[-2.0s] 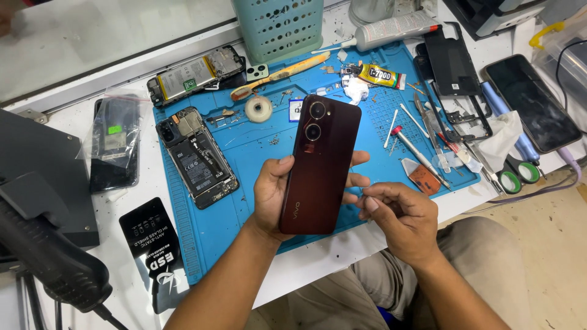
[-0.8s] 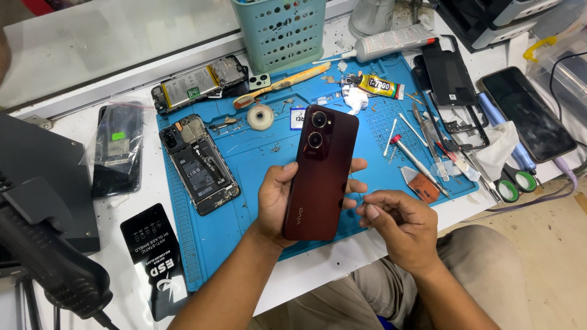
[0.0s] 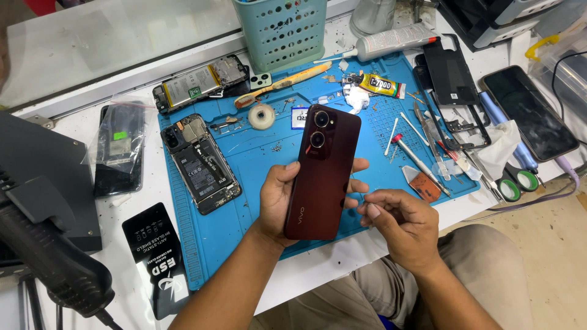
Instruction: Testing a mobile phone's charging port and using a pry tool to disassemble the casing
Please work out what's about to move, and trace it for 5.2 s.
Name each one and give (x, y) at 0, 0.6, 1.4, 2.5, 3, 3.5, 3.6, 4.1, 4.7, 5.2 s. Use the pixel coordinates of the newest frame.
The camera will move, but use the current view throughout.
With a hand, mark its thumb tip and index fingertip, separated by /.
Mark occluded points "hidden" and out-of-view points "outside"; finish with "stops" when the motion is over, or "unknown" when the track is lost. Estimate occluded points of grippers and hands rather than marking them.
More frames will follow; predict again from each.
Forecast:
left hand: (298, 165)/(351, 151) (299, 165)/(350, 151) (299, 165)/(351, 150) (277, 146)/(333, 156) (288, 150)/(343, 167) (279, 149)/(341, 151) (279, 147)/(343, 162) (293, 156)/(334, 150) (295, 158)/(339, 152) (297, 161)/(343, 154)
right hand: (373, 207)/(367, 200) (372, 207)/(367, 199) (373, 208)/(367, 200) (331, 218)/(345, 181) (356, 192)/(354, 174) (336, 217)/(337, 204) (328, 217)/(329, 209) (345, 224)/(348, 206) (359, 216)/(361, 205) (365, 211)/(365, 205)

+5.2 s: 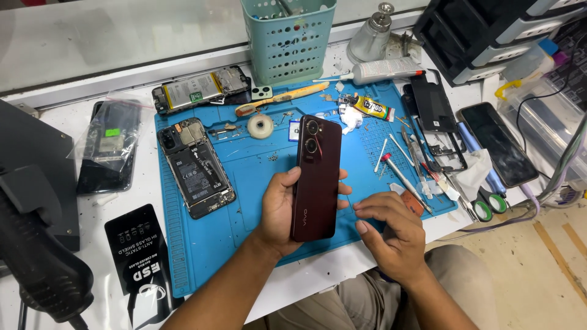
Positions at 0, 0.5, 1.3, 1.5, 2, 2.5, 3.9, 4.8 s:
dark maroon Vivo phone: (317, 179) (315, 179) (314, 174) (317, 178) (300, 173) (302, 177) stops
orange-handled flat metal pry tool: (410, 202) (410, 202) (410, 202) (410, 202) (410, 202) (406, 200) (378, 170) (413, 164)
left hand: (297, 169)/(340, 166) (297, 171)/(335, 162) (307, 166)/(337, 155) (322, 168)/(332, 163) (305, 158)/(296, 168) (310, 170)/(305, 174) (320, 171)/(310, 161) (321, 161)/(308, 175)
right hand: (358, 221)/(358, 215) (359, 220)/(357, 214) (336, 230)/(337, 216) (360, 218)/(359, 207) (425, 183)/(428, 179) (416, 218)/(409, 204) (377, 181)/(381, 177) (407, 167)/(416, 155)

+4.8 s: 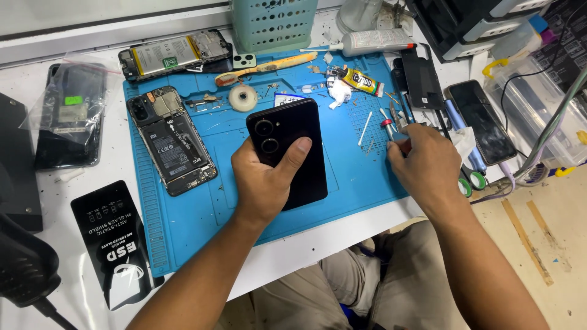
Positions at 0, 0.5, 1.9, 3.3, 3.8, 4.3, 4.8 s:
dark maroon Vivo phone: (292, 153) (292, 154) (301, 154) (307, 152) (326, 155) (334, 156) (328, 156)
orange-handled flat metal pry tool: (402, 139) (400, 145) (343, 119) (356, 121) (368, 125) (375, 124) (372, 120)
left hand: (311, 132)/(296, 147) (311, 132)/(295, 148) (316, 153)/(303, 141) (325, 162)/(295, 132) (353, 160)/(325, 137) (362, 159)/(333, 132) (360, 150)/(337, 126)
right hand: (395, 143)/(404, 131) (389, 144)/(398, 131) (343, 113)/(335, 111) (346, 128)/(328, 117) (355, 131)/(334, 121) (358, 132)/(336, 116) (359, 129)/(340, 111)

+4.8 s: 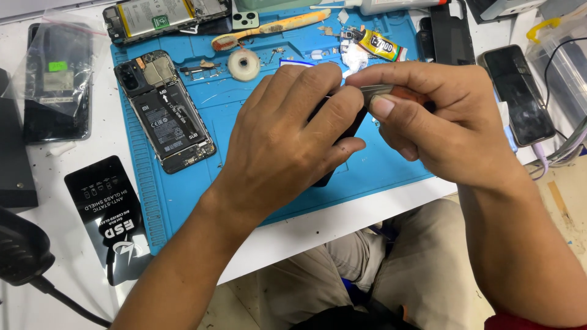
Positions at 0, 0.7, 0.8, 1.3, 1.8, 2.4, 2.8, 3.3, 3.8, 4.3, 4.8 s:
dark maroon Vivo phone: (338, 136) (341, 131) (343, 131) (323, 127) (345, 135) (350, 137) (351, 135) (346, 148) (342, 159) (334, 170) (339, 138)
orange-handled flat metal pry tool: (396, 93) (387, 112) (385, 114) (398, 121) (404, 121) (375, 126) (375, 127) (401, 125) (391, 120) (469, 58) (409, 71)
left hand: (377, 130)/(350, 100) (352, 116)/(339, 105) (355, 118)/(340, 107) (359, 130)/(349, 120) (370, 133)/(346, 114) (367, 153)/(347, 118) (383, 144)/(347, 120) (376, 140)/(352, 127) (364, 143)/(353, 111) (358, 155)/(356, 109) (339, 161)/(357, 124)
right hand: (376, 104)/(354, 80) (377, 117)/(362, 88) (373, 119)/(356, 93) (376, 133)/(355, 100) (378, 123)/(384, 117) (376, 133)/(378, 130) (378, 133)/(379, 133) (381, 136)/(377, 154) (378, 129)/(368, 135) (464, 61)/(454, 66) (408, 77)/(413, 70)

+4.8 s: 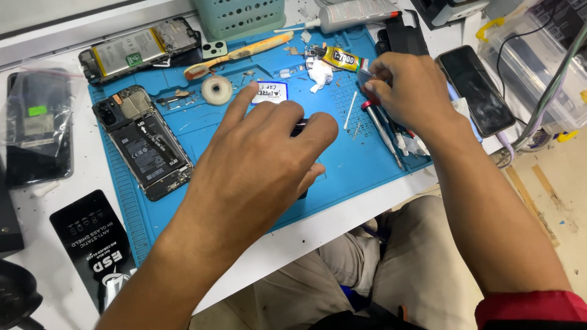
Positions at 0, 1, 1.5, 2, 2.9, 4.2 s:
dark maroon Vivo phone: (301, 151) (296, 177) (297, 170) (297, 168) (297, 164) (303, 165)
small clear plastic pick: (410, 145) (412, 142) (360, 140) (400, 135) (404, 127) (308, 174)
left hand: (306, 173)/(313, 137) (272, 150)/(296, 144) (255, 149)/(292, 132) (261, 145)/(293, 129) (275, 147)/(291, 135) (291, 151)/(303, 141)
right hand: (370, 86)/(373, 79) (419, 143)/(418, 139) (374, 142)/(382, 134) (424, 139)/(410, 130) (399, 139)/(390, 122) (328, 173)/(326, 179)

